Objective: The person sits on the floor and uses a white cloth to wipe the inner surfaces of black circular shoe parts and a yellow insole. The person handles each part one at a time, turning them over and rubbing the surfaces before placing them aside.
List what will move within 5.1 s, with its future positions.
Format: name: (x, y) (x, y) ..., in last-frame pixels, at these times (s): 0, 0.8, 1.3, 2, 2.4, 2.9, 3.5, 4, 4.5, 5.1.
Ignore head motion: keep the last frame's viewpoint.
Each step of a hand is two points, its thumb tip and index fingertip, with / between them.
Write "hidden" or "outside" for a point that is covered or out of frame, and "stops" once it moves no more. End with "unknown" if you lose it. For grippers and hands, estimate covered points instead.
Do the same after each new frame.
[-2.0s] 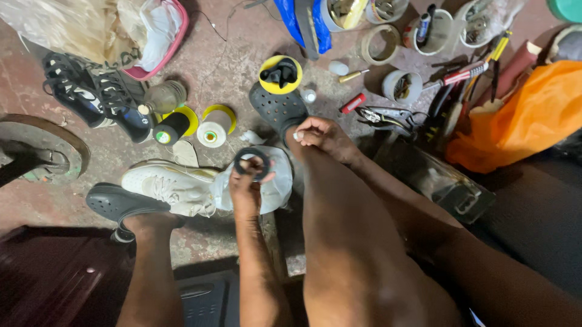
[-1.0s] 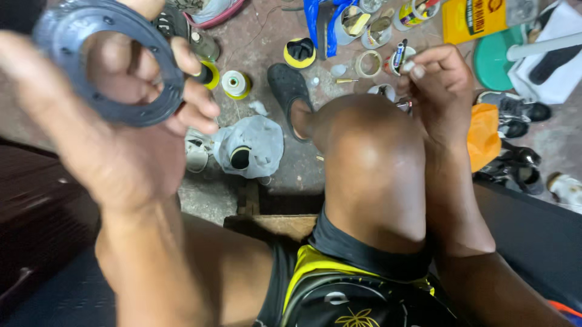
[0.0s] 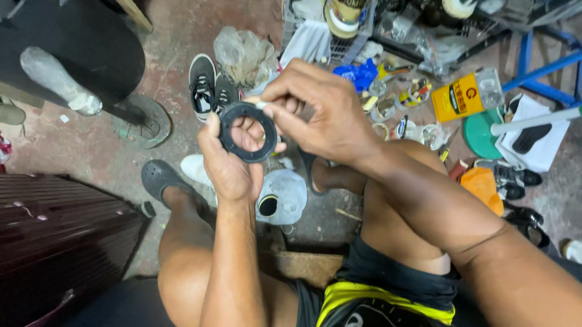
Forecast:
black plastic ring: (248, 133) (231, 133) (242, 131) (266, 148) (272, 157) (274, 159) (267, 164) (271, 175) (269, 171) (267, 169)
small white cloth wad: (257, 104) (254, 136) (260, 120) (266, 121) (275, 131) (285, 131) (286, 137) (257, 133) (257, 145) (268, 142)
left hand: (205, 114)/(257, 100) (192, 122)/(229, 107) (202, 117)/(239, 107) (210, 122)/(269, 147) (217, 132)/(284, 147) (241, 141)/(289, 155) (232, 155)/(280, 149) (204, 151)/(294, 173) (235, 136)/(288, 147) (235, 136)/(289, 148)
right hand: (271, 110)/(266, 100) (261, 139)/(261, 131) (264, 126)/(264, 112) (274, 126)/(275, 115) (266, 137)/(272, 128) (277, 136)/(282, 125) (278, 146)/(286, 132) (268, 135)/(271, 130) (269, 146)/(269, 137) (275, 143)/(279, 132)

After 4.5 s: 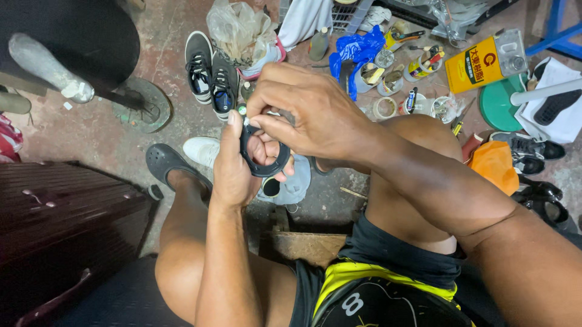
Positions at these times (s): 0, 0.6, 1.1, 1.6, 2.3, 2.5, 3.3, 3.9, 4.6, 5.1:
black plastic ring: (265, 148) (263, 146) (253, 142) (238, 133) (225, 132) (228, 130) (238, 130) (240, 137) (245, 126) (262, 136)
small white cloth wad: (247, 121) (259, 117) (251, 117) (248, 123) (242, 126) (237, 121) (245, 112) (250, 116) (261, 106) (252, 120)
left hand: (227, 112)/(284, 123) (227, 112)/(285, 124) (211, 112)/(274, 120) (196, 114)/(247, 110) (176, 122)/(227, 103) (179, 122)/(225, 102) (224, 116)/(235, 116) (229, 126)/(238, 126) (226, 118)/(242, 120) (246, 128)/(258, 129)
right hand: (259, 122)/(259, 112) (267, 118)/(270, 107) (263, 120)/(262, 109) (259, 126)/(260, 117) (248, 131)/(252, 122) (246, 124)/(247, 114) (248, 112)/(255, 104) (254, 115)/(255, 107) (263, 105)/(269, 100) (260, 117)/(263, 109)

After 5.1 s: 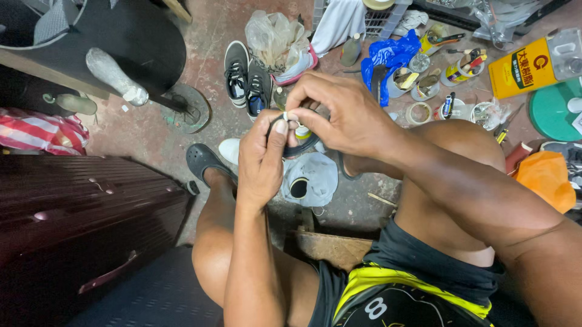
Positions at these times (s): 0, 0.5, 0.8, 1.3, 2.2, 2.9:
black plastic ring: (295, 133) (291, 131) (289, 126) (275, 134) (287, 144) (274, 126)
small white cloth wad: (286, 116) (291, 110) (294, 101) (289, 116) (286, 117) (288, 110)
left hand: (280, 124)/(291, 126) (283, 126)/(289, 121) (273, 114)/(283, 117) (259, 116)/(272, 115) (272, 115)/(285, 131) (252, 106)/(273, 118)
right hand: (294, 115)/(298, 106) (298, 110)/(302, 104) (298, 103)/(302, 99) (295, 118)/(301, 111) (294, 116)/(297, 111) (291, 112)/(297, 108)

